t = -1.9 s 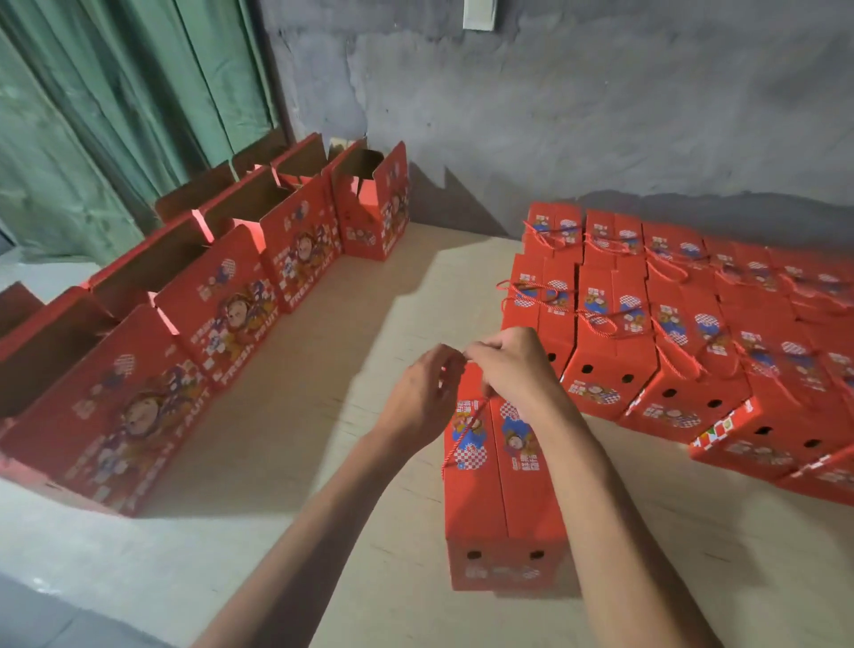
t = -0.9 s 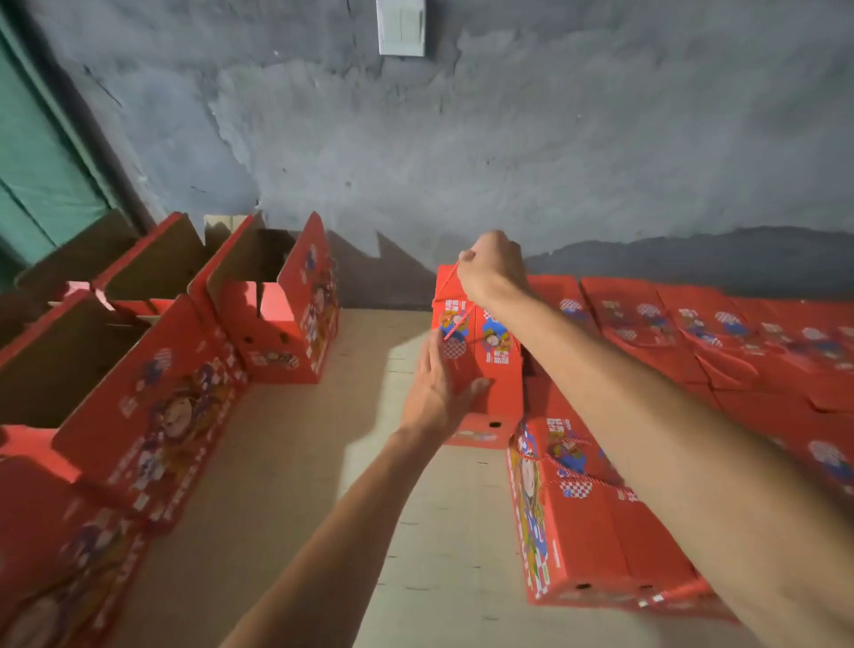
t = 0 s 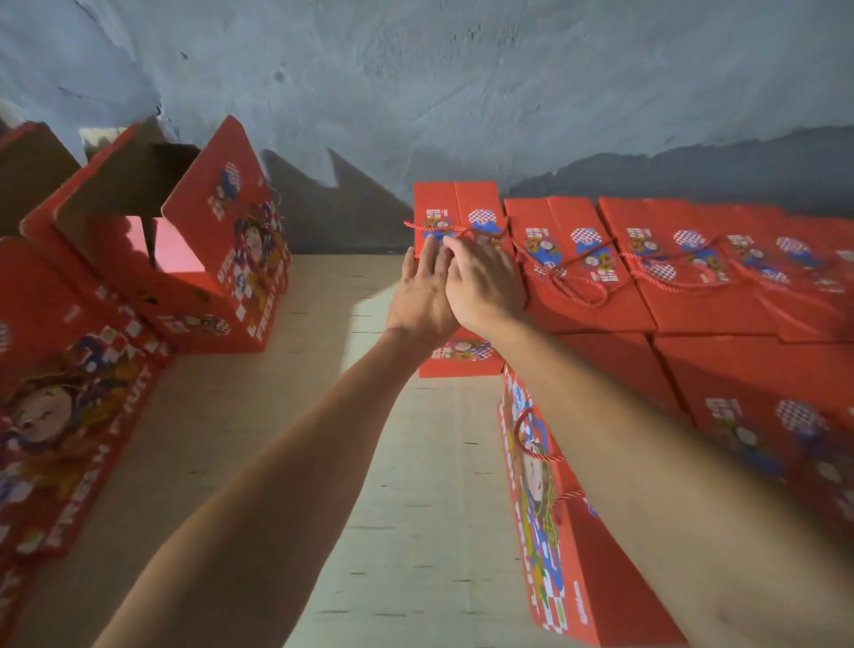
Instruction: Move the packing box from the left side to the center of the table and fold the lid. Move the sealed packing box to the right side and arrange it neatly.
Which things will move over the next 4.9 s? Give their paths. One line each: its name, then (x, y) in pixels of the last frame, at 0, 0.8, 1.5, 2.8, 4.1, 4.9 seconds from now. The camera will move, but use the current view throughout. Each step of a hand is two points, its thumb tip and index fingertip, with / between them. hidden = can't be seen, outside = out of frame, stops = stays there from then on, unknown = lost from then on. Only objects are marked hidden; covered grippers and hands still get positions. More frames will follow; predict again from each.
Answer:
red fruit gift box: (187, 251) (187, 251) (188, 256) outside outside outside
left hand: (462, 288)/(454, 242) (220, 233)/(174, 166) (209, 310)/(206, 257) outside unknown
right hand: (457, 260)/(449, 239) (231, 236)/(253, 196) (208, 261)/(229, 252) outside outside outside

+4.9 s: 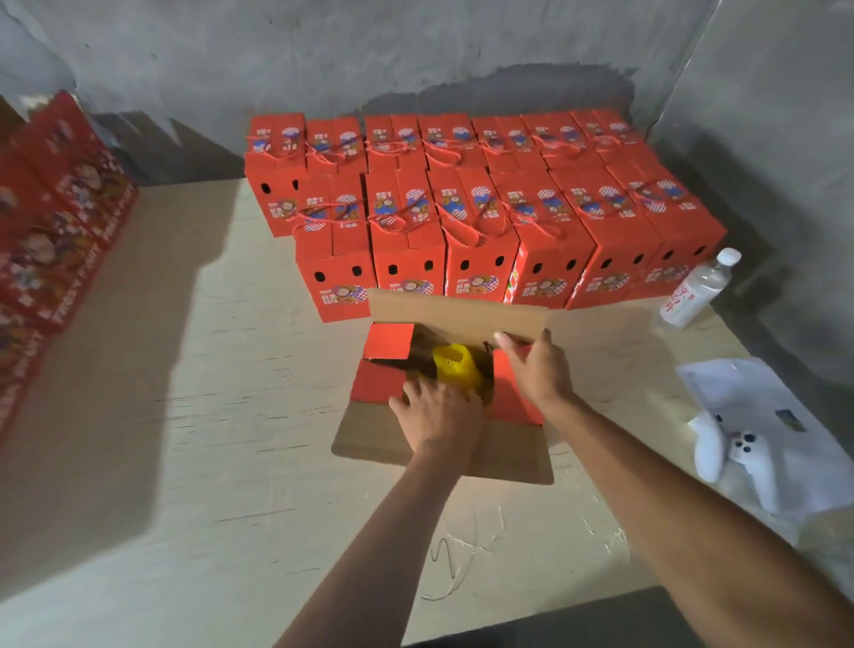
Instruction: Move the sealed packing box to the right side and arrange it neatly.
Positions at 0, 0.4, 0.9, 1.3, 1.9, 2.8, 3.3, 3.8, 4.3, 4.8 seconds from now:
red fruit gift box: (447, 387) (439, 395) (447, 389) (447, 385) (450, 390) (451, 408) (444, 395) stops
left hand: (465, 393)/(436, 397) (482, 401)/(475, 426) (399, 347)/(375, 330) (366, 345)/(382, 359) (382, 362)/(355, 339) (409, 381)/(323, 348) (333, 382)/(348, 369) (340, 406)/(346, 400) (330, 319)/(349, 319) (385, 380)/(366, 375)
right hand: (502, 335)/(534, 343) (474, 326)/(517, 330) (477, 327)/(518, 304) (480, 327)/(516, 314) (493, 319)/(513, 302) (475, 378)/(514, 317) (531, 350)/(518, 349) (534, 361)/(533, 359) (534, 300)/(523, 298) (499, 353)/(510, 350)

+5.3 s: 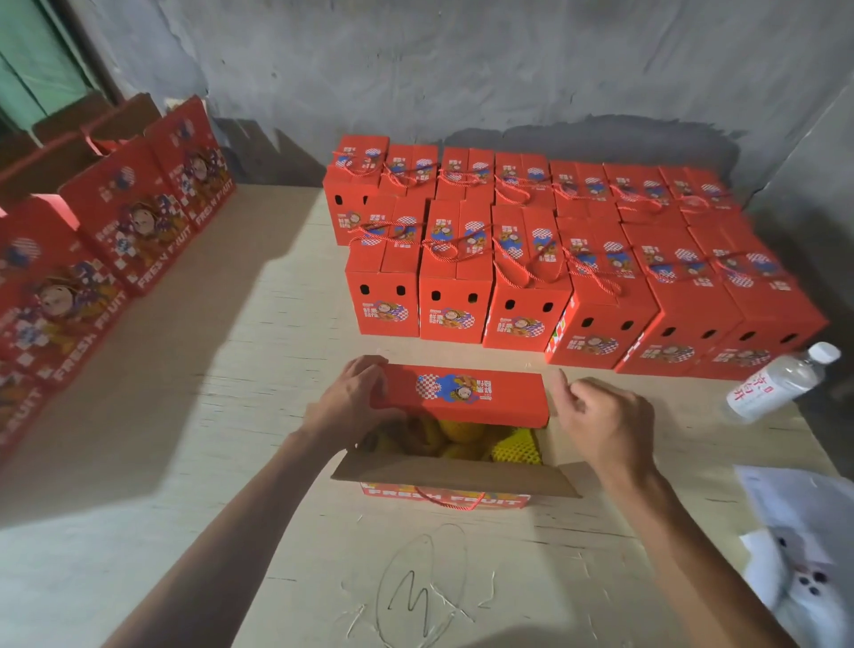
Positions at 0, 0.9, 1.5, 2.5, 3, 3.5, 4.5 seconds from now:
left hand: (402, 411)/(377, 394) (352, 377)/(341, 382) (243, 343)/(244, 352) (303, 397)/(303, 391) (378, 418)/(383, 376) (389, 406)/(388, 386) (338, 380)/(356, 371)
right hand: (559, 372)/(577, 415) (522, 427)/(530, 390) (521, 428)/(529, 390) (521, 425)/(527, 388) (526, 412)/(541, 389) (537, 429)/(530, 422) (535, 451)/(529, 444)

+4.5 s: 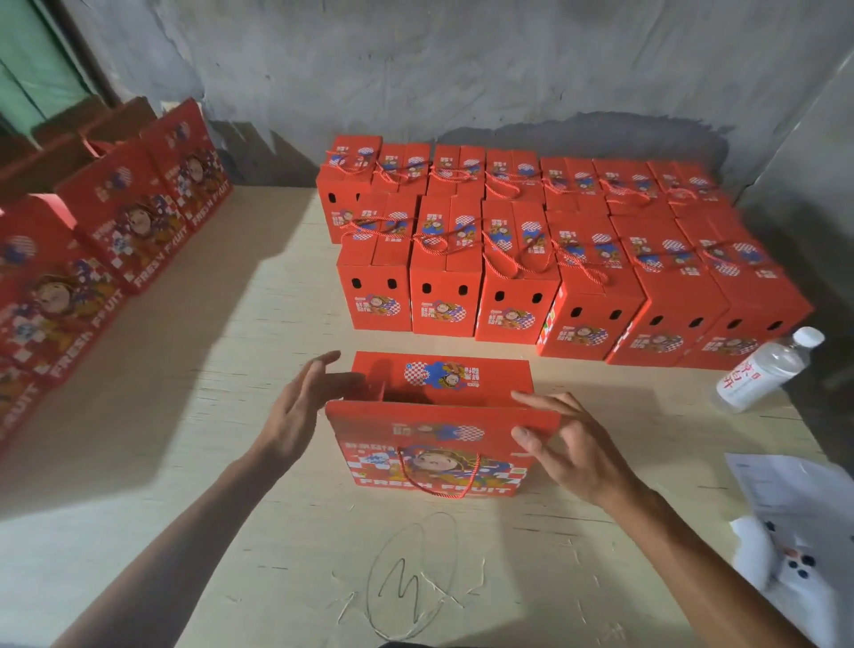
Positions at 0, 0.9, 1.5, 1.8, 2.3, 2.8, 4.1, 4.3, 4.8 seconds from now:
left hand: (326, 365)/(345, 359) (391, 393)/(367, 357) (441, 397)/(429, 387) (441, 397)/(424, 395) (437, 381)/(423, 393) (400, 361)/(386, 386) (389, 358)/(366, 403) (382, 355)/(364, 402) (353, 351)/(351, 383)
right hand: (518, 432)/(515, 429) (514, 397)/(527, 373) (484, 384)/(496, 398) (488, 382)/(500, 402) (475, 377)/(488, 396) (499, 374)/(507, 364) (481, 373)/(517, 390) (493, 364)/(527, 361) (502, 337)/(523, 363)

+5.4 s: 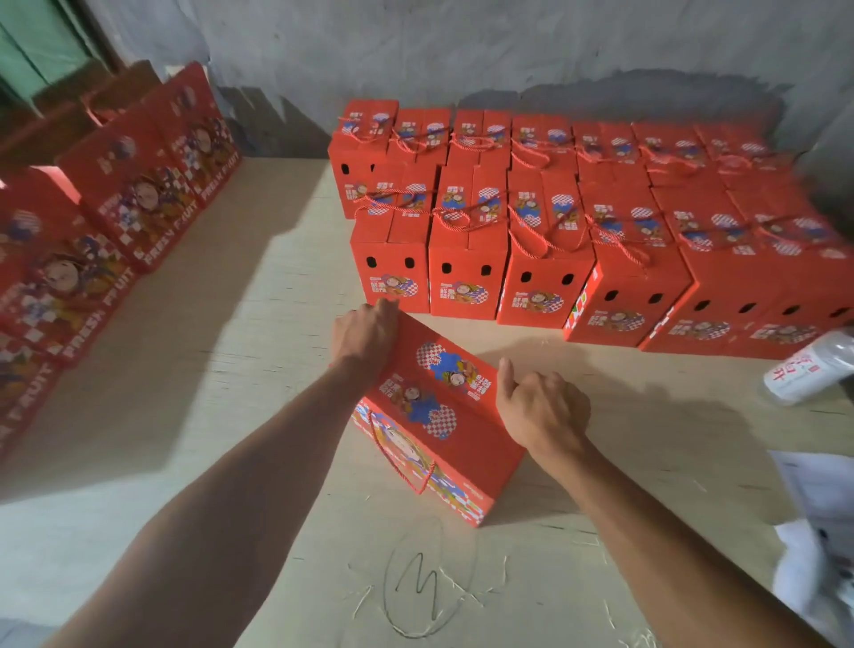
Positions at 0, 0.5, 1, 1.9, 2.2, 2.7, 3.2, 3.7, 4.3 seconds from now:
red fruit gift box: (438, 412) (409, 461) (396, 449) (416, 454) (420, 459) (366, 454) (299, 363) (309, 262) (365, 228)
left hand: (392, 299)/(380, 315) (423, 383)/(379, 348) (376, 379)/(343, 397) (352, 422)/(341, 462) (281, 374)/(268, 405) (254, 309)/(254, 361) (197, 299)/(214, 301) (247, 216)/(226, 175) (327, 205)/(301, 175)
right hand: (509, 359)/(530, 397) (465, 462)/(469, 479) (437, 434)/(434, 430) (393, 419)/(402, 433) (265, 412)/(280, 432) (237, 344)/(243, 379) (188, 230)/(176, 246) (217, 121)/(204, 123) (304, 129)/(301, 136)

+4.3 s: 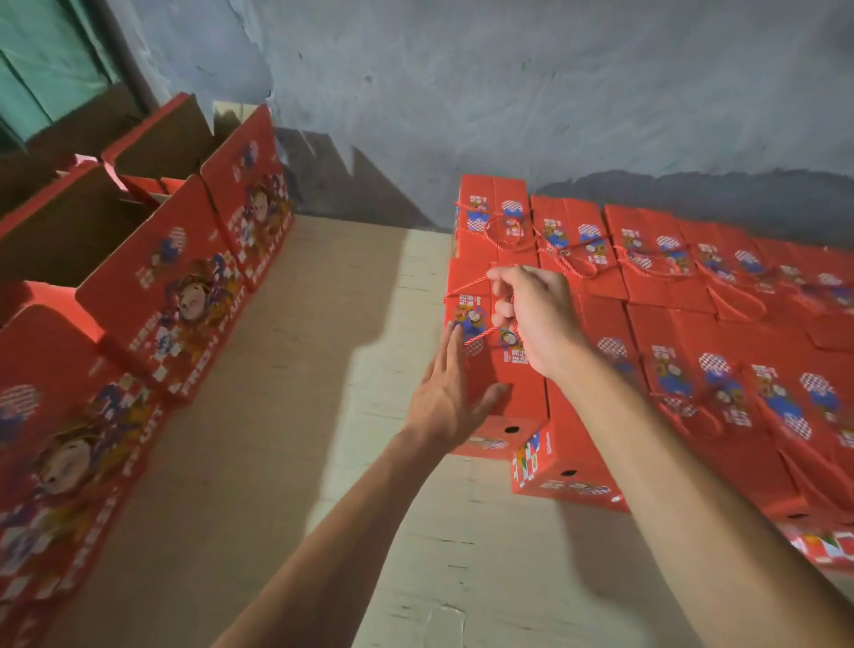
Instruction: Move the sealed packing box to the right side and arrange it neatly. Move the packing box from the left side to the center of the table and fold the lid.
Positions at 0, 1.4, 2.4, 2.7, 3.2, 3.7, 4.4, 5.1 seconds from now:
red fruit gift box: (494, 358) (492, 370) (474, 368) stops
red fruit gift box: (67, 461) (67, 461) (67, 461) outside outside outside outside outside
left hand: (510, 384)/(458, 321) (504, 383)/(474, 333) outside outside outside outside outside outside
right hand: (499, 277)/(488, 284) (504, 294)/(493, 312) outside outside outside outside outside outside

